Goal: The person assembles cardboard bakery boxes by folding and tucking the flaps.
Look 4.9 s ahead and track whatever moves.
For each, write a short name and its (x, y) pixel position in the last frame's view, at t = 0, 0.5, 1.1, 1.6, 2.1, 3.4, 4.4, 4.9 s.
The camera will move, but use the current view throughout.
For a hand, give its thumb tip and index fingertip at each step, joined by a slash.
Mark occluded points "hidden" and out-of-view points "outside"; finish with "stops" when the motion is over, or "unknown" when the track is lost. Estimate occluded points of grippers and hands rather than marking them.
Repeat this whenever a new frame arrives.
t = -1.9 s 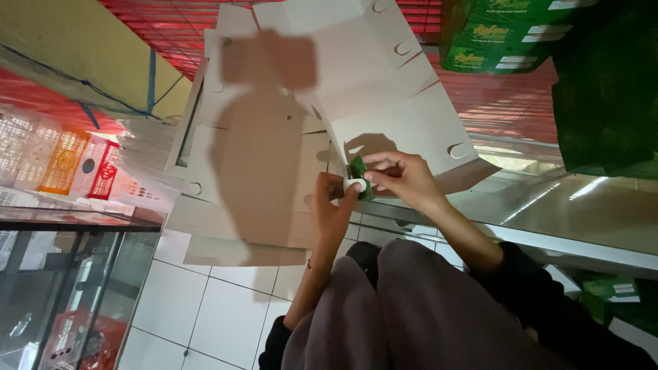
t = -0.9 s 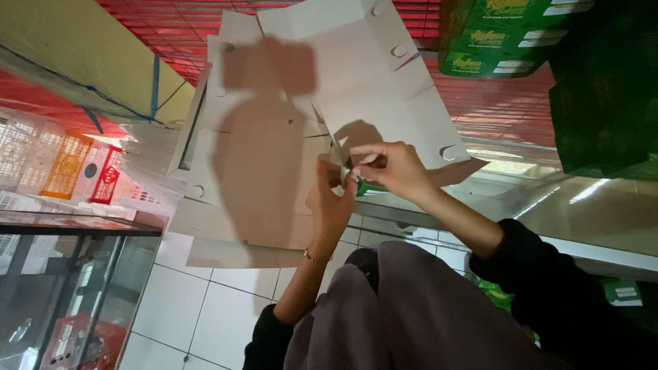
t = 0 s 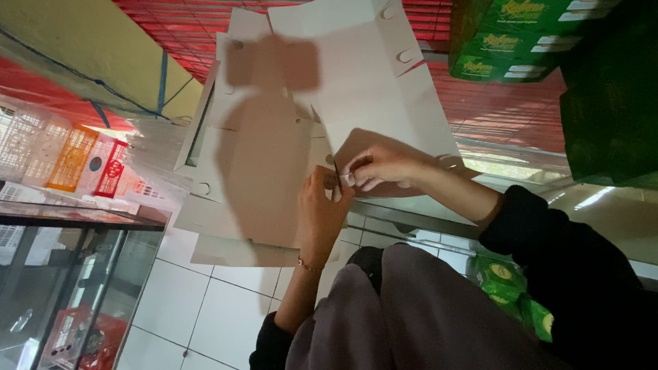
green and white cardboard bakery box: (365, 103) (354, 103) (338, 107) (333, 106) (323, 101) (331, 93) (374, 96) (358, 89)
left hand: (347, 186)/(334, 179) (325, 184)/(316, 177) (401, 206)/(383, 182) (361, 188)/(353, 186) (356, 175)/(348, 157) (373, 184)/(369, 150) (337, 157)/(336, 150) (321, 160)/(306, 136)
right hand: (353, 178)/(345, 175) (354, 181)/(353, 173) (405, 168)/(404, 172) (401, 163)/(400, 166) (378, 167)/(383, 148) (374, 164)/(381, 151) (457, 162)/(477, 122) (431, 155)/(434, 143)

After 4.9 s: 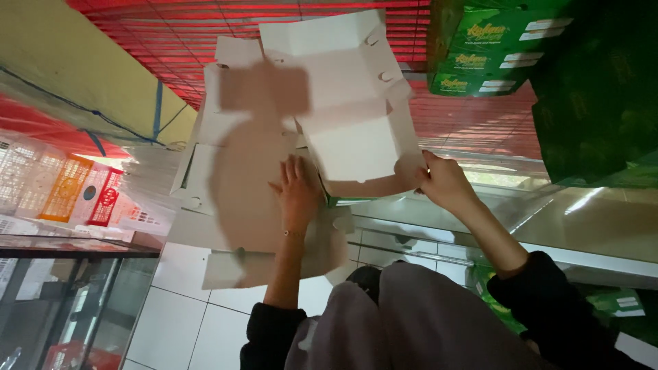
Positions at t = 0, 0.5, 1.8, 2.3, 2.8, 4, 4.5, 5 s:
green and white cardboard bakery box: (344, 111) (370, 121) (368, 123) (326, 153) (258, 150) (381, 162) (384, 153) (396, 144)
left hand: (313, 179)/(297, 157) (319, 167)/(314, 159) (331, 172)/(325, 169) (289, 129)/(292, 117) (252, 85)/(261, 60) (334, 179)/(329, 163) (323, 176)/(319, 174) (328, 166)/(321, 168)
right hand: (417, 171)/(420, 160) (453, 181)/(458, 172) (349, 132)/(341, 119) (333, 110)/(324, 86) (332, 52)/(368, 55) (332, 136)/(362, 138) (342, 129)/(349, 117) (348, 166)/(353, 145)

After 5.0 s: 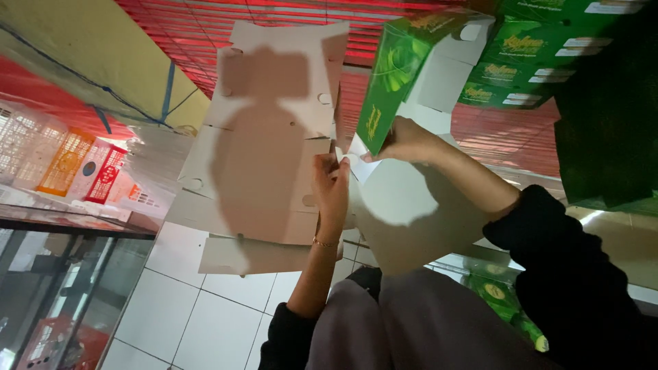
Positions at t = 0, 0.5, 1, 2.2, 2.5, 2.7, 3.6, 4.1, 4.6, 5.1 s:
green and white cardboard bakery box: (416, 144) (416, 143) (405, 144) (384, 140) (381, 140) (380, 142) (363, 143) (348, 142) (345, 158) (345, 161)
left hand: (345, 160)/(338, 162) (342, 163)/(334, 162) (330, 169)/(322, 170) (341, 182)/(323, 168) (339, 183)/(324, 168) (332, 178)/(320, 167) (421, 148)/(394, 145) (382, 129)/(376, 118) (391, 150)/(383, 142) (389, 154)/(390, 149)
right hand: (367, 162)/(372, 141) (367, 160)/(365, 145) (352, 163)/(350, 147) (343, 165)/(340, 167) (341, 175)/(345, 178) (359, 168)/(357, 164) (415, 157)/(422, 131) (424, 152)/(438, 137) (404, 141)/(413, 150) (403, 140)/(407, 146)

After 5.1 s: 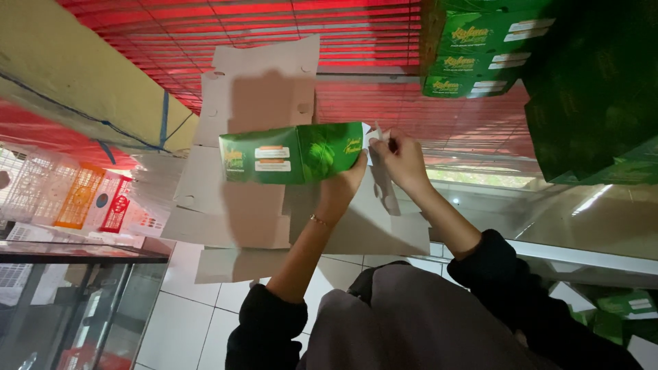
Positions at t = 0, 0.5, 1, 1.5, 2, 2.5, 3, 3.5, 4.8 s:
green and white cardboard bakery box: (321, 168) (319, 159) (326, 148) (352, 163) (360, 150) (366, 139) (370, 131) stops
left hand: (362, 157)/(363, 151) (360, 147)/(360, 142) (369, 152)/(370, 143) (321, 186)/(312, 170) (325, 169)/(324, 169) (326, 168)/(319, 163) (340, 171)/(331, 168) (347, 171)/(334, 159) (347, 169)/(328, 151)
right hand: (374, 141)/(380, 146) (379, 137)/(379, 135) (377, 144)/(386, 135) (394, 112)/(397, 106) (366, 197)/(364, 184) (369, 188)/(374, 179) (360, 166)/(359, 157) (358, 167)/(360, 148) (361, 171)/(353, 156)

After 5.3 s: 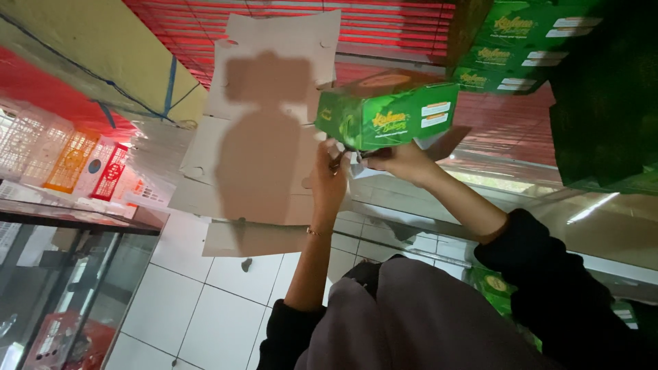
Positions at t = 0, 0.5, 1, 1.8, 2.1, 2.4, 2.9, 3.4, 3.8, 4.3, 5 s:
green and white cardboard bakery box: (389, 121) (391, 125) (389, 124) (400, 108) (404, 115) (399, 114) (398, 108) (386, 96) (387, 105) (354, 87) (351, 81)
left hand: (349, 156)/(339, 141) (350, 163)/(339, 148) (355, 168)/(337, 149) (317, 145)/(319, 125) (327, 141)/(327, 127) (424, 189)/(415, 166) (401, 172)/(399, 171) (387, 150)/(383, 152) (385, 138)/(381, 137) (380, 128)/(375, 129) (381, 127)/(377, 127)
right hand: (366, 164)/(366, 142) (361, 157)/(356, 151) (352, 154)/(351, 157) (433, 131)/(438, 113) (423, 143)/(433, 129) (420, 143)/(426, 133) (426, 134)/(436, 127) (411, 137)/(421, 127) (400, 143)/(413, 134) (395, 133)/(409, 122) (392, 128)/(410, 116)

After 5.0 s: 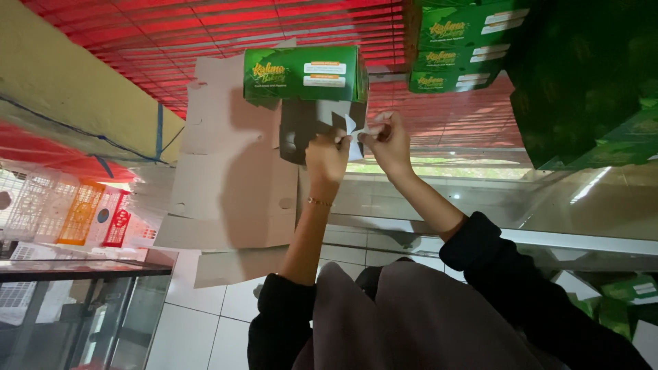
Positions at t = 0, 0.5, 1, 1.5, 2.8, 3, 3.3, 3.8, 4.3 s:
green and white cardboard bakery box: (314, 98) (311, 97) (314, 95) (322, 110) (314, 113) (325, 112) (335, 109) (339, 102) (386, 104)
left hand: (349, 136)/(345, 136) (349, 136)/(348, 136) (357, 141)/(356, 133) (356, 144)/(352, 138) (367, 143)/(369, 133) (369, 141)/(376, 131) (332, 133)/(330, 129) (308, 110)/(285, 98) (319, 115)/(311, 90)
right hand: (361, 135)/(376, 121) (360, 135)/(375, 119) (366, 138)/(380, 123) (367, 139)/(388, 128) (373, 145)/(387, 124) (381, 140)/(393, 124) (385, 133)/(404, 128) (379, 102)/(394, 55) (449, 71)/(454, 71)

